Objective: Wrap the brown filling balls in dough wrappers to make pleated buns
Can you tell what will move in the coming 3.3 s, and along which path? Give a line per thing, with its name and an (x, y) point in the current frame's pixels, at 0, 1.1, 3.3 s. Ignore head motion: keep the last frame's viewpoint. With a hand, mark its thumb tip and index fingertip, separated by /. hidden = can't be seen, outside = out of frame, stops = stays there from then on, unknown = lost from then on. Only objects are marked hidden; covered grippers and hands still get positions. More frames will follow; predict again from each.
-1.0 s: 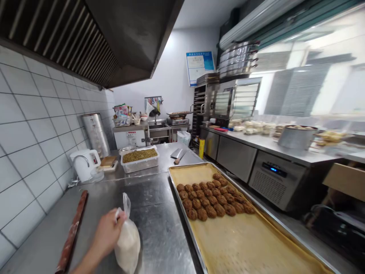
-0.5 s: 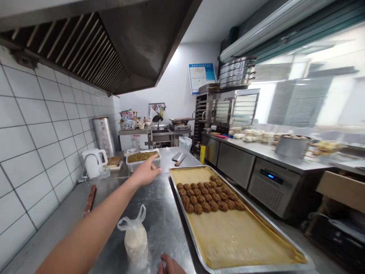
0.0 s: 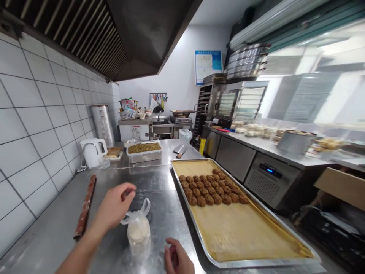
clear plastic bag of dough wrappers: (138, 230) (141, 237) (144, 239)
left hand: (133, 193)/(135, 190) (130, 224)/(134, 221) (142, 233)/(145, 236)

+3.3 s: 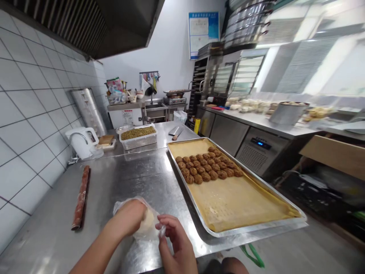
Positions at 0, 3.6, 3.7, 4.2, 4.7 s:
left hand: (142, 218)/(145, 220) (109, 224)/(107, 212) (116, 215)/(107, 198) (144, 219)/(155, 215) (135, 217)/(140, 220)
right hand: (162, 233)/(159, 223) (160, 234)/(170, 225) (160, 226)/(165, 222) (134, 215)/(131, 217) (141, 210)/(139, 212)

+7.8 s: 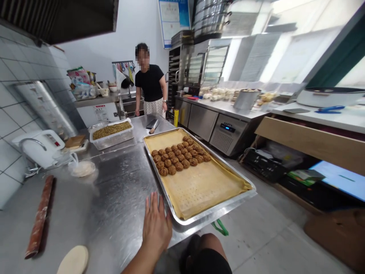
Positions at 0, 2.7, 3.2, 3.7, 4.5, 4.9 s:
round white dough wrapper: (73, 263) outside (94, 256) (102, 244) (101, 246) (106, 241)
left hand: (167, 210)/(161, 195) (64, 267)/(67, 261) (85, 251)/(93, 240) (94, 249)/(98, 236) (95, 267)/(98, 227) (102, 261)/(101, 223)

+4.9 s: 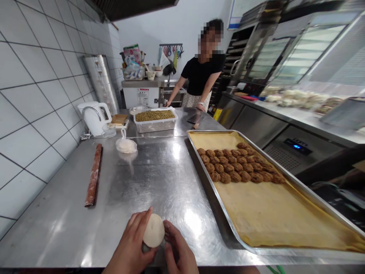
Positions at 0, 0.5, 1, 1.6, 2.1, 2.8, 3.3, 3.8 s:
reddish-brown wooden rolling pin: (95, 174) (95, 172) (103, 171) (156, 218) (153, 214) (151, 226) (152, 248) (152, 241)
left hand: (148, 248)/(151, 210) (98, 182)/(93, 178) (98, 202)/(93, 193) (134, 230)/(135, 227) (129, 206)/(130, 211) (132, 226)/(134, 204) (128, 255)/(131, 235) unknown
right hand: (169, 244)/(167, 225) (128, 229)/(134, 201) (160, 217)/(158, 202) (162, 196)/(166, 206) (161, 193)/(164, 197) (162, 214)/(164, 193) (171, 254)/(172, 224) (169, 241)/(168, 213)

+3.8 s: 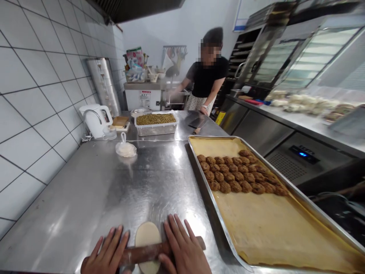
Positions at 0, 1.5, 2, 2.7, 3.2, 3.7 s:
round white dough wrapper: (148, 247) (147, 251) (134, 246) (146, 246) stops
reddish-brown wooden rolling pin: (145, 253) hidden hidden (138, 242) (141, 241) (143, 236)
right hand: (163, 253)/(163, 224) (140, 236)/(144, 223) (143, 231)/(142, 230) (165, 216)/(164, 207) (162, 222)/(160, 205) (159, 217)/(160, 198)

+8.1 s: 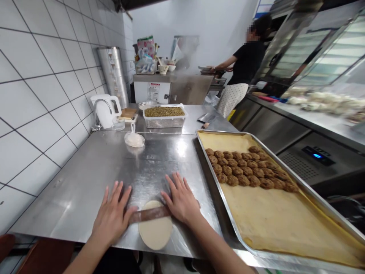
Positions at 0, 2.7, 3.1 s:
reddish-brown wooden rolling pin: (151, 214) (151, 231) (113, 186)
left hand: (133, 207)/(130, 188) (131, 233)/(132, 211) (103, 212)/(99, 207)
right hand: (162, 192)/(166, 176) (172, 222)/(176, 201) unknown

